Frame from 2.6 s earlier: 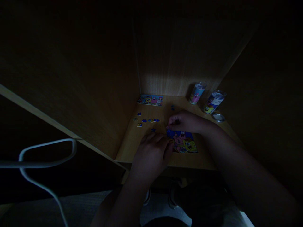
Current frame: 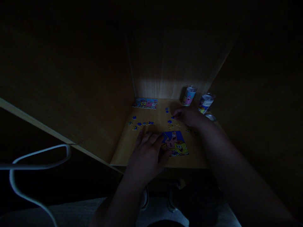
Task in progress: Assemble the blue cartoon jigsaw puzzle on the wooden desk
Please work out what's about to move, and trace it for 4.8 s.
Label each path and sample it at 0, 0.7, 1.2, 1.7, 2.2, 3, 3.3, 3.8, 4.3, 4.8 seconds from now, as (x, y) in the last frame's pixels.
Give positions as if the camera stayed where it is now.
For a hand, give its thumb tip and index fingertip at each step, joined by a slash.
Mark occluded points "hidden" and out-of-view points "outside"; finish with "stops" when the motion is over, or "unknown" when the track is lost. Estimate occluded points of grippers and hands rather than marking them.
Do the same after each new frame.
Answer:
blue jigsaw piece: (173, 117) (172, 116) (167, 121) (160, 131) (161, 133) hidden hidden hidden hidden hidden
left hand: (170, 151)/(167, 139) (170, 152)/(168, 141) (170, 155)/(169, 144) (168, 150)/(166, 140) (168, 149)/(165, 137) (156, 137)/(158, 135) (155, 135)/(157, 135) (155, 134)/(159, 136) (155, 138)/(160, 139) (156, 139)/(160, 140)
right hand: (176, 118)/(173, 118) (171, 117)/(174, 117) (167, 123)/(168, 122) (162, 132)/(162, 131) (169, 134)/(169, 132) (166, 137)/(165, 135) stops

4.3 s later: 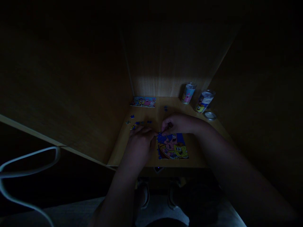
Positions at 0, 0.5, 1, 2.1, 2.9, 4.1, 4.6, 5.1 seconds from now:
dark blue SpongeBob can: (204, 101) (204, 101) (204, 101) (204, 101) (204, 101) hidden (210, 100) (209, 103)
blue jigsaw piece: hidden hidden hidden (161, 122) (160, 128) (182, 113) (182, 113) (173, 109)
left hand: (153, 137)/(159, 138) (155, 139)/(159, 139) (146, 134)/(152, 129) (151, 137)/(158, 134) (153, 139)/(157, 140) (163, 172)/(176, 173) unknown
right hand: (164, 137)/(163, 135) (163, 137)/(163, 135) (163, 134)/(162, 133) (162, 126)/(162, 126) (159, 130)/(161, 128) unknown

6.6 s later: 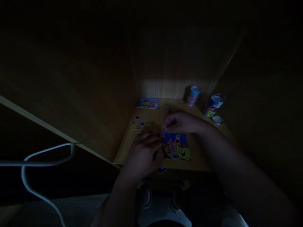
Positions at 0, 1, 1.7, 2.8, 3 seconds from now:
left hand: (159, 149)/(165, 148) (160, 149)/(166, 148) (152, 138)/(155, 134) (157, 139)/(159, 138) (157, 140)/(161, 139)
right hand: (164, 132)/(165, 130) (164, 136)/(164, 135) (167, 132)/(167, 130) (165, 140)/(165, 136) (166, 140)/(165, 136)

